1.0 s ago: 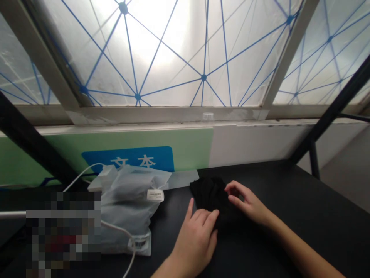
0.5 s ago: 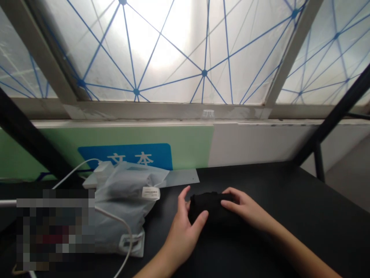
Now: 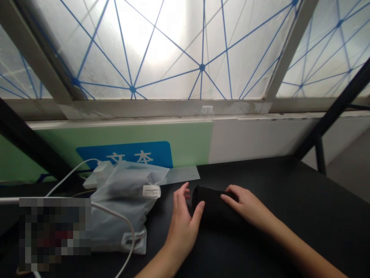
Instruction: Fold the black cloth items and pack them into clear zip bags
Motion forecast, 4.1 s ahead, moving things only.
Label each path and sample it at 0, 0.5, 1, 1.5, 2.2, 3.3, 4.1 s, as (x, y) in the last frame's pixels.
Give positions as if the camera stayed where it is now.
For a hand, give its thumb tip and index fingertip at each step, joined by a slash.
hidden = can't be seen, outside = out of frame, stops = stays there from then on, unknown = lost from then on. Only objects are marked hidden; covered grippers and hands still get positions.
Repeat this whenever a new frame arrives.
black cloth garment: (214, 206) (210, 204) (210, 203) (205, 206) (213, 216) (209, 212) (203, 207)
left hand: (197, 201)/(188, 184) (217, 233)/(207, 203) (214, 226)/(206, 205) (197, 205)/(197, 199) (197, 225)/(213, 210) (208, 235)/(212, 213) (199, 232)/(202, 227)
right hand: (222, 194)/(226, 199) (219, 220)/(228, 234) (222, 221)/(216, 211) (227, 256)/(213, 217) (227, 222)/(220, 213) (220, 235)/(215, 220) (215, 224)/(203, 217)

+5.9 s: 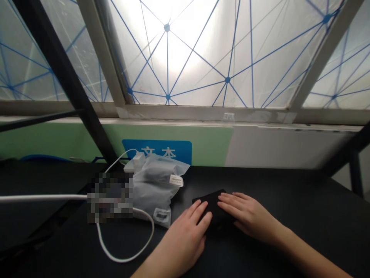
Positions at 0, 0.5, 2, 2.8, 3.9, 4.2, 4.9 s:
black cloth garment: (214, 209) (216, 207) (212, 217) (213, 217) (219, 223) (218, 222) (197, 188)
left hand: (197, 236)/(214, 216) (196, 234)/(214, 216) (205, 225)/(206, 199) (212, 224)/(214, 211) (214, 224)/(215, 214) (213, 224)/(215, 214) (169, 220)/(174, 220)
right hand: (240, 218)/(218, 206) (236, 216)/(218, 206) (214, 237)/(208, 201) (217, 225)/(211, 201) (218, 227)/(214, 202) (218, 227)/(214, 202) (204, 197)/(205, 185)

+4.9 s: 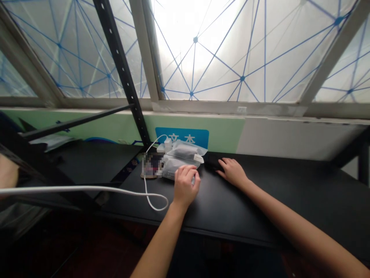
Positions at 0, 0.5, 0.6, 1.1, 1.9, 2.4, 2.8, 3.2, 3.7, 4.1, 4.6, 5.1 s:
frosted zip bag with round logo: (176, 170) (188, 175) (196, 178) (228, 185) (238, 184) (231, 171) (227, 188) (229, 189) (227, 185) (226, 185) (242, 190) (229, 189)
left hand: (197, 174)/(199, 175) (196, 183)/(196, 174) (204, 187)/(206, 180) (212, 174)/(202, 163) (216, 168)/(212, 159) (208, 165)/(208, 165) (216, 175)/(220, 173) (221, 180)/(225, 175) (219, 176)/(223, 173) (218, 174)/(222, 169) (239, 202)/(233, 181) (215, 170)/(217, 162)
right hand: (218, 170)/(218, 162) (210, 182)/(206, 174) (212, 183)/(210, 174) (240, 186)/(237, 179) (217, 165)/(217, 168) (261, 169)/(257, 170) (253, 189)/(250, 190) (241, 196)/(239, 195) (230, 188)/(230, 184) (226, 188)/(227, 187) (256, 194)/(253, 195) (245, 193)/(238, 191)

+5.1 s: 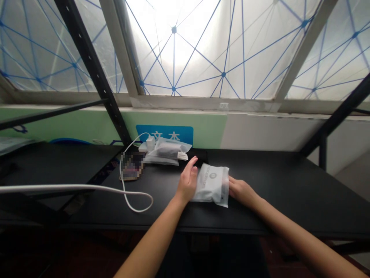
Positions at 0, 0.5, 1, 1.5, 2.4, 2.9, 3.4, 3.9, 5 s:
frosted zip bag with round logo: (212, 185) (219, 190) (222, 192) (191, 195) (170, 179) (165, 178) stops
black cloth garment: hidden (233, 179) (237, 180) (210, 194) (226, 183) (220, 189) (226, 184) (229, 178) (232, 184)
left hand: (197, 167)/(199, 159) (215, 186)/(209, 170) (220, 193)/(209, 174) (192, 175)/(192, 172) (181, 182)/(185, 185) (185, 186)/(187, 180) (213, 180)/(208, 164) (214, 198)/(213, 169) (222, 191)/(228, 187)
right hand: (227, 186)/(220, 186) (230, 186)/(221, 182) (252, 189)/(238, 182) (213, 197)/(201, 185) (235, 191)/(234, 185) (230, 192)/(227, 187) (242, 173)/(243, 169) (247, 162)/(244, 161) (262, 194)/(251, 178)

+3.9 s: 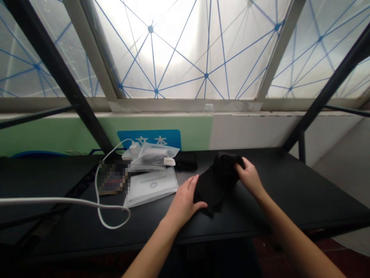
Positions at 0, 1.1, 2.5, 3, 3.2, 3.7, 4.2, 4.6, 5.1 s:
black cloth garment: (186, 161) (186, 161) (186, 161) (186, 161) (186, 161) (186, 161) (173, 157) (180, 144) (210, 174)
black cloth garment: (217, 181) (233, 185) (232, 178) (222, 176) (216, 176) (211, 190) stops
frosted zip bag with white label: (154, 156) (154, 156) (154, 156) (154, 156) (154, 156) (154, 156) (154, 156) (144, 172) (146, 172)
left hand: (203, 204)/(200, 174) (211, 196)/(217, 191) (229, 178)/(222, 167) (218, 174)/(209, 163) (212, 173)/(204, 163) (214, 190)/(212, 175) (182, 184)/(180, 173) (172, 191)/(175, 187) (183, 183)/(185, 188)
right hand: (234, 163)/(231, 163) (250, 194)/(239, 179) (237, 174)/(235, 165) (225, 170)/(224, 162) (220, 169)/(219, 161) (189, 164)/(187, 155) (179, 157)/(175, 150) (190, 148)/(183, 139) (218, 183)/(214, 174)

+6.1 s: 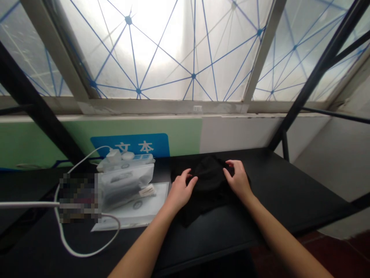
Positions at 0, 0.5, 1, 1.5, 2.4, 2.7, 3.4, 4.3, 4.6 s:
black cloth garment: (209, 175) (208, 177) (217, 179) (213, 182) (210, 180) (210, 181) (209, 182) stops
left hand: (194, 178)/(192, 170) (184, 171)/(184, 164) (194, 186)/(192, 172) (182, 194)/(187, 190) (195, 178)/(193, 170) (197, 190)/(194, 180) (203, 187)/(199, 170) (209, 200)/(201, 205) (210, 197)/(205, 182)
right hand: (224, 168)/(225, 164) (228, 165)/(224, 163) (241, 180)/(239, 163) (236, 171)/(232, 173) (219, 162)/(216, 159) (215, 176)/(212, 166) (216, 175)/(213, 165) (215, 177)/(212, 171) (202, 176)/(200, 172)

